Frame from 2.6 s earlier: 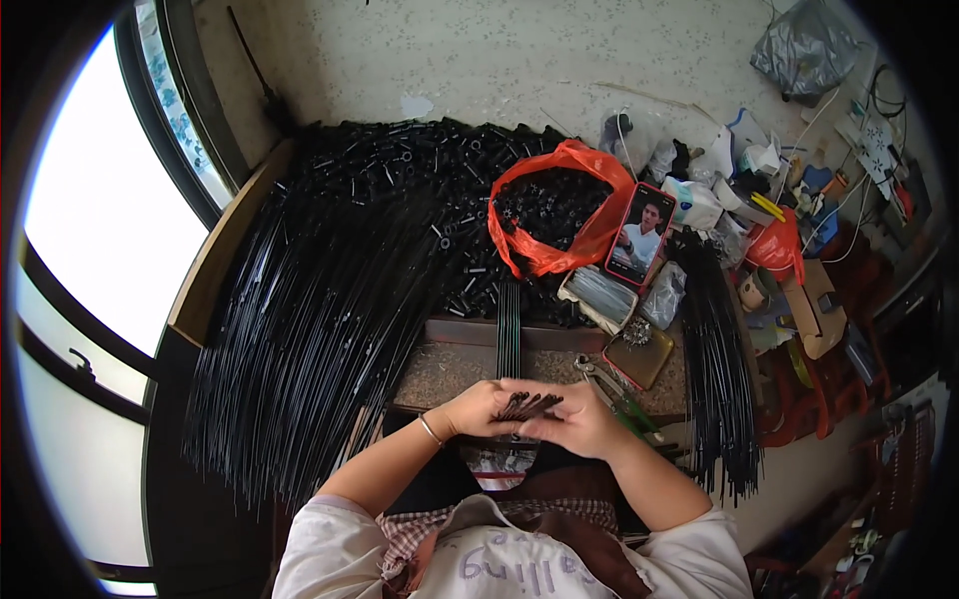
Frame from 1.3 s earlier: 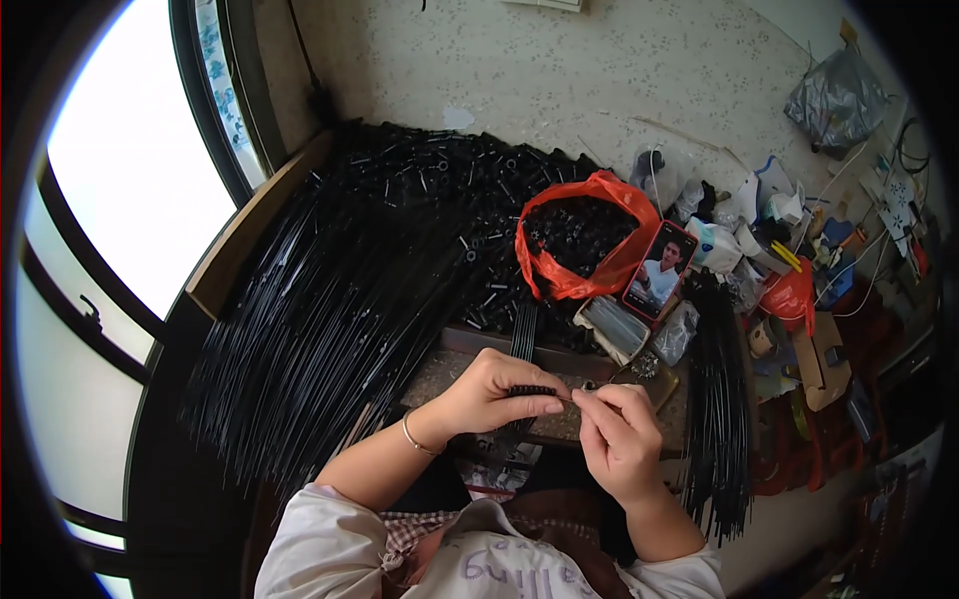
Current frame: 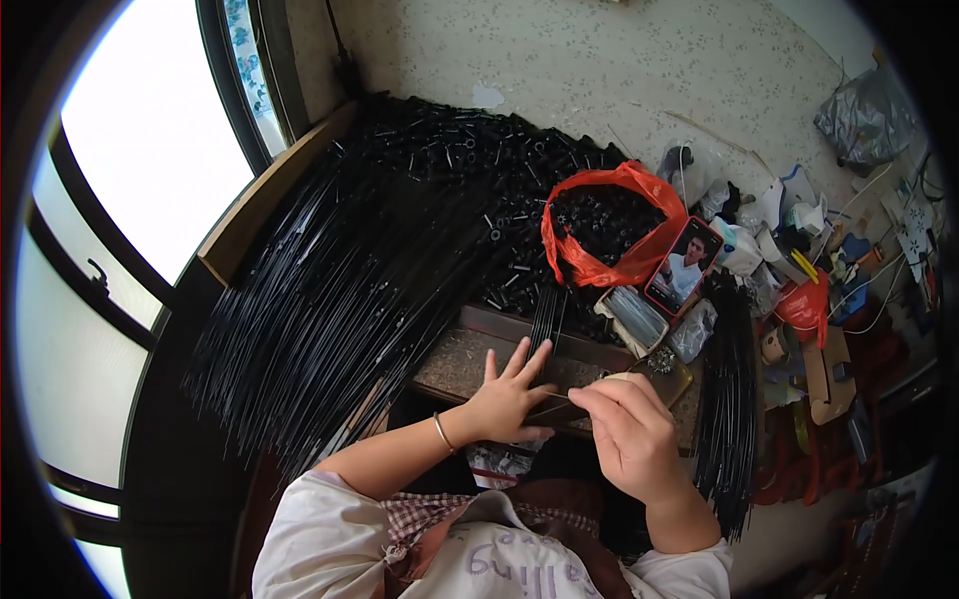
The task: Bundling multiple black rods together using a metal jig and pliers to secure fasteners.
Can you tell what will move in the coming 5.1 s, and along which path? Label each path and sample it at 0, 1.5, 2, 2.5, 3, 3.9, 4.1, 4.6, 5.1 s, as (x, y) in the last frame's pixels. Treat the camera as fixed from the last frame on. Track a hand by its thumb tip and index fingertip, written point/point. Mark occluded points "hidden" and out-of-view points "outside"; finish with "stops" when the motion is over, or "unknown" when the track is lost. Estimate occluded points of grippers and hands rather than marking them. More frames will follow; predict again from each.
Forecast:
bundle of black rods: (536, 367) (526, 370) (527, 373) (521, 377) (519, 385) (517, 399) (520, 392) (516, 396) (512, 399)
thin metal wire: (554, 398) (561, 293) (557, 295) (561, 298) (561, 301) (557, 312) (561, 309) (556, 305) (558, 314)
left hand: (556, 445)/(569, 397) (523, 398)/(548, 367) (524, 403)/(549, 373) (514, 413)/(544, 374) unknown
right hand: (604, 433)/(590, 418) (585, 311)/(581, 306) (582, 312)/(578, 308) (598, 319)/(591, 312) (591, 320)/(586, 317) (591, 328)/(588, 323) (590, 326)/(586, 322) (584, 321)/(581, 318) (595, 334)/(590, 327)

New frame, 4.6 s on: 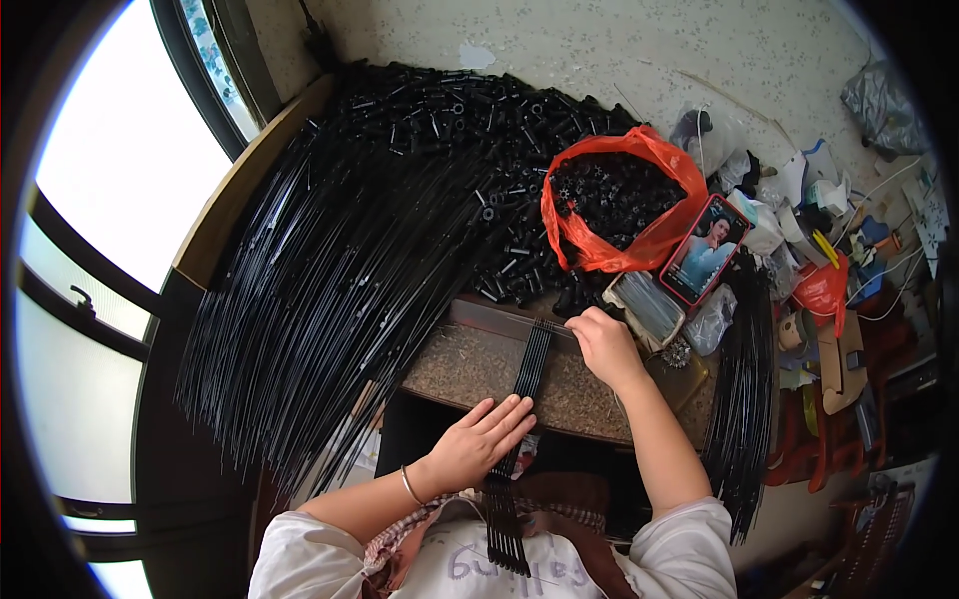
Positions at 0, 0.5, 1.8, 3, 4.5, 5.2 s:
bundle of black rods: (505, 434) (500, 439) outside (571, 469) (511, 542) (523, 554)
long black plastic sleeve: hidden hidden hidden hidden (401, 383) (385, 347)
single black rod: hidden hidden hidden hidden (399, 477) (369, 419)
right hand: (588, 345)/(583, 341) (600, 362)/(594, 355) unknown

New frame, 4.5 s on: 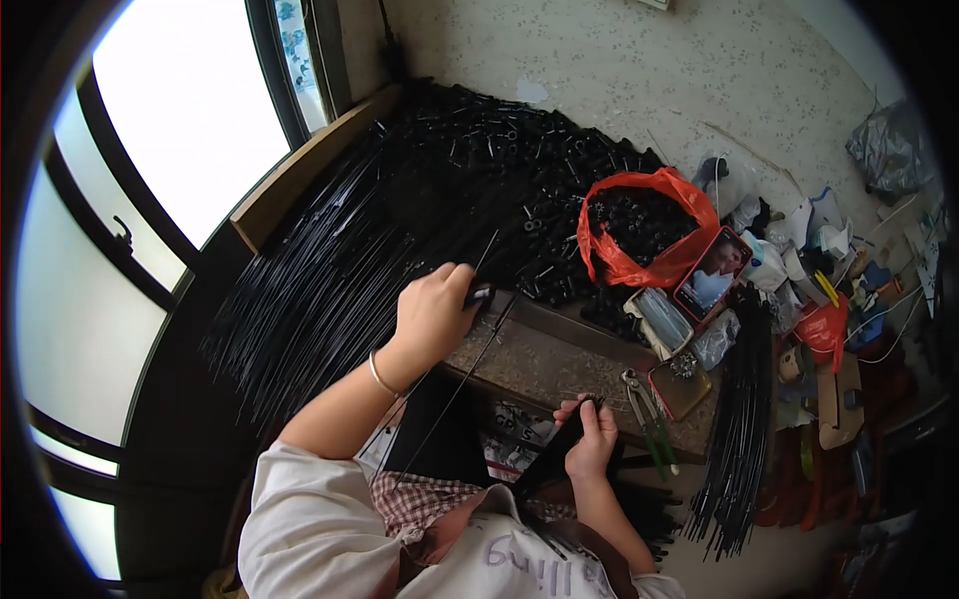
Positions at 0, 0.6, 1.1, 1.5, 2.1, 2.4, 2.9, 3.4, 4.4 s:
bundle of black rods: (547, 461) (559, 471) (565, 438) (566, 433) (523, 494) (523, 491) (518, 473) (529, 468) (540, 470)
thin metal wire: hidden hidden hidden hidden (561, 417) (556, 412) (552, 397) (559, 394) (544, 393)
long black plastic sleeve: (479, 297) (467, 274) (458, 258) (451, 246) (498, 394) (501, 386) (502, 372) (504, 372) (514, 382)
short black plastic hub: hidden hidden hidden hidden (539, 406) (542, 400) (539, 387) (547, 385) (555, 390)
single black rod: (462, 382) (435, 340) hidden hidden hidden hidden hidden hidden hidden
left hand: (496, 312)/(478, 299) (452, 338)/(450, 327) (458, 298)/(465, 279) (477, 263)/(474, 252) (535, 424)/(546, 412) (538, 420)/(545, 409) (537, 406)/(541, 395) (543, 403)/(547, 391) (555, 413)/(556, 403)
right hand: (601, 416)/(591, 414) (611, 424)/(601, 422) (610, 395)/(601, 393) (602, 391)/(592, 387) (575, 434)/(577, 426) (562, 431)/(571, 423) (556, 415)/(565, 409) (563, 411)/(571, 405) (571, 418)/(559, 415)

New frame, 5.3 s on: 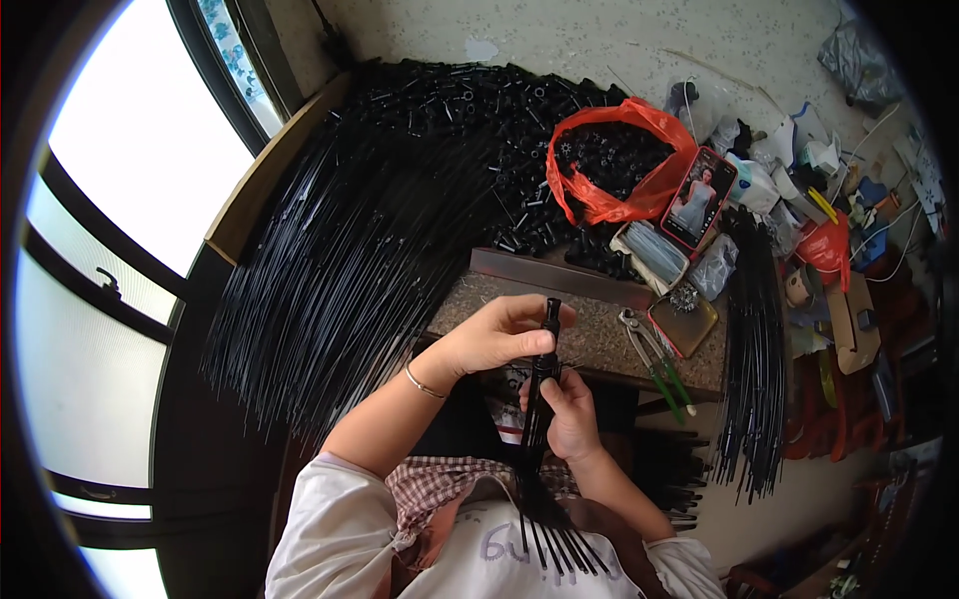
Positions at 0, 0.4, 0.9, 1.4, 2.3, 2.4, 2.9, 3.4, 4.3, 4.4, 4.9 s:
bundle of black rods: (532, 454) (534, 455) (543, 462) (508, 473) (509, 462) (501, 464) (479, 476) (528, 488) (532, 395) (533, 389) (539, 364)
thin metal wire: hidden hidden hidden hidden hidden hidden hidden hidden (567, 413) (566, 404) (561, 363)
long black plastic sleeve: (551, 319) (548, 331) (540, 340) (522, 363) (520, 352) (516, 364) (517, 385) (512, 465) (550, 389) (554, 375) (551, 327)
short black plastic hub: (545, 364) (544, 371) (543, 379) (523, 399) (523, 388) (518, 391) (511, 408) hidden hidden hidden hidden
left hand: (564, 350)/(582, 336) (554, 363)/(567, 341) (555, 373)/(551, 364) (531, 405)/(531, 399) (527, 384)/(527, 382) (514, 398)/(525, 385) (511, 430)/(517, 406) (502, 467)/(507, 454) (558, 439)/(566, 409) (564, 437)/(575, 395) (564, 391)/(568, 376)
right hand: (560, 395)/(556, 395) (558, 399)/(553, 399) (560, 407)/(550, 402) (542, 422)/(526, 415) (537, 410)/(533, 408) (536, 415)/(530, 405) (530, 425)/(517, 405) (523, 475)/(510, 437) (558, 444)/(571, 421) (557, 437)/(573, 414) (556, 392)/(579, 375)

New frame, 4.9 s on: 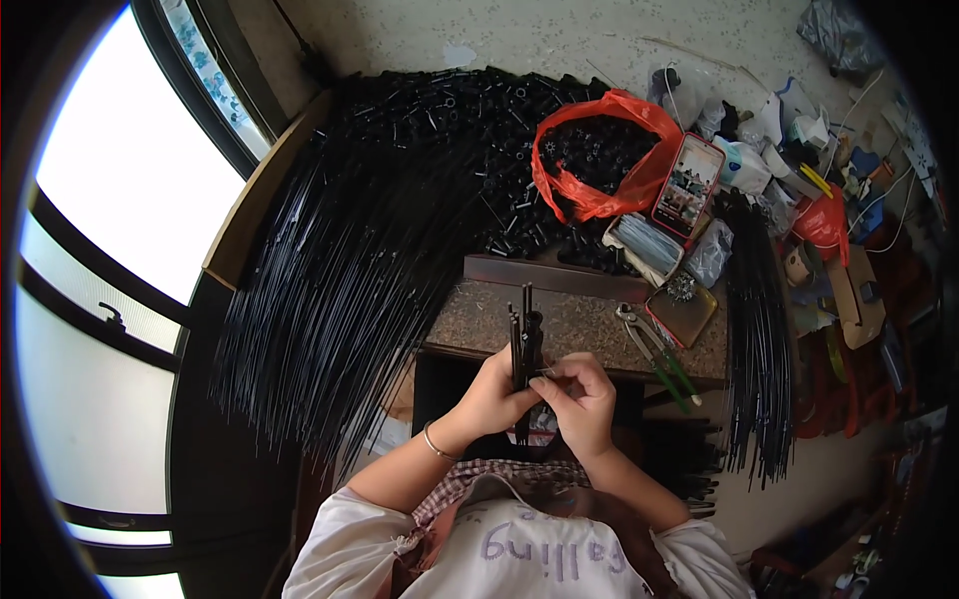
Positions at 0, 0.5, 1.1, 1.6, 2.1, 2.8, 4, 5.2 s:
bundle of black rods: (523, 374) (540, 341) (547, 416) (413, 396) (408, 363) (370, 401) (390, 390) (370, 382)
green-handled pliers: (653, 353) (653, 353) (620, 362) (598, 393) (568, 387) (584, 399) (576, 396) (612, 361)
thin metal wire: (545, 373) (573, 370) hidden hidden hidden hidden hidden hidden
long black plastic sleeve: (533, 332) (549, 312) hidden hidden (413, 334) hidden (394, 367) (383, 353)
left hand: (553, 400)/(555, 385) (582, 397)/(587, 364) (592, 497)/(574, 345) (512, 531)/(472, 343) (529, 506)/(496, 359) (456, 559)/(441, 409) (488, 463)/(450, 390) (421, 467)/(457, 419)
right hand: (542, 404)/(566, 384) (588, 412)/(600, 406) (636, 478)/(642, 450) (629, 546)/(640, 528) (631, 494)/(634, 470) (531, 548)/(526, 516) (522, 502)/(528, 483) (660, 502)/(669, 491)

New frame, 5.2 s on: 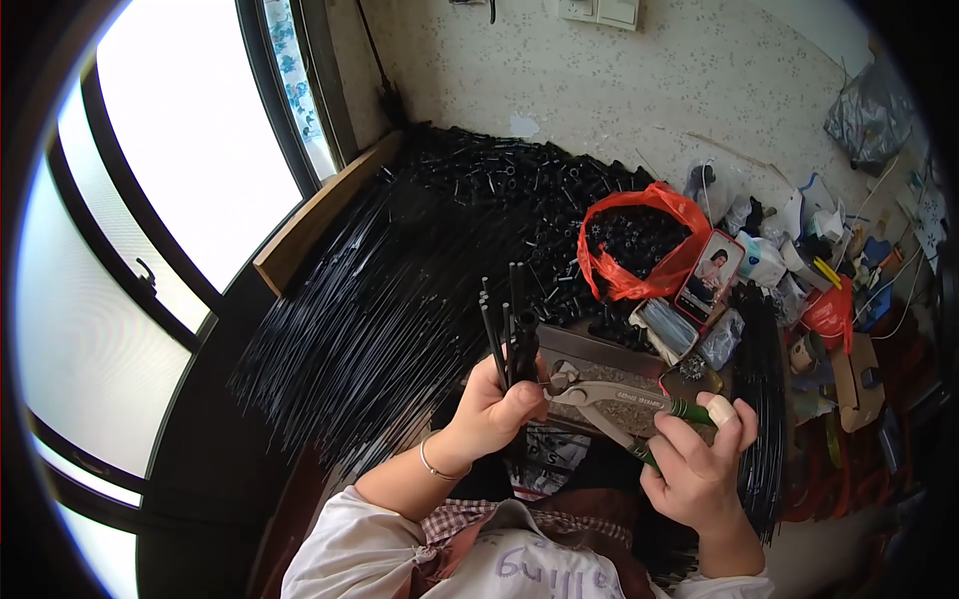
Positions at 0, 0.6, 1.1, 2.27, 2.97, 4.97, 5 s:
bundle of black rods: (511, 352) (530, 337) (544, 329) (581, 341) (627, 320) (577, 375) (554, 354)
green-handled pliers: (626, 412) (586, 450) (582, 430) (607, 429) (697, 336) (689, 339) (676, 349)
long black plastic sleeve: (524, 335) (552, 337) (561, 319) hidden (632, 316) (584, 371) (559, 349)
left hand: (544, 400)/(553, 388) (559, 381)/(568, 363) (590, 377)/(582, 363) (632, 402)/(608, 370) (675, 364)/(662, 328) (633, 423)/(624, 360) (619, 411)/(608, 344)
right hand: (668, 471)/(676, 458) (622, 497)/(597, 497) (622, 469)/(628, 438) (616, 476)/(596, 459) (710, 359)/(717, 348) (643, 418)/(648, 402) (642, 427)/(643, 416)

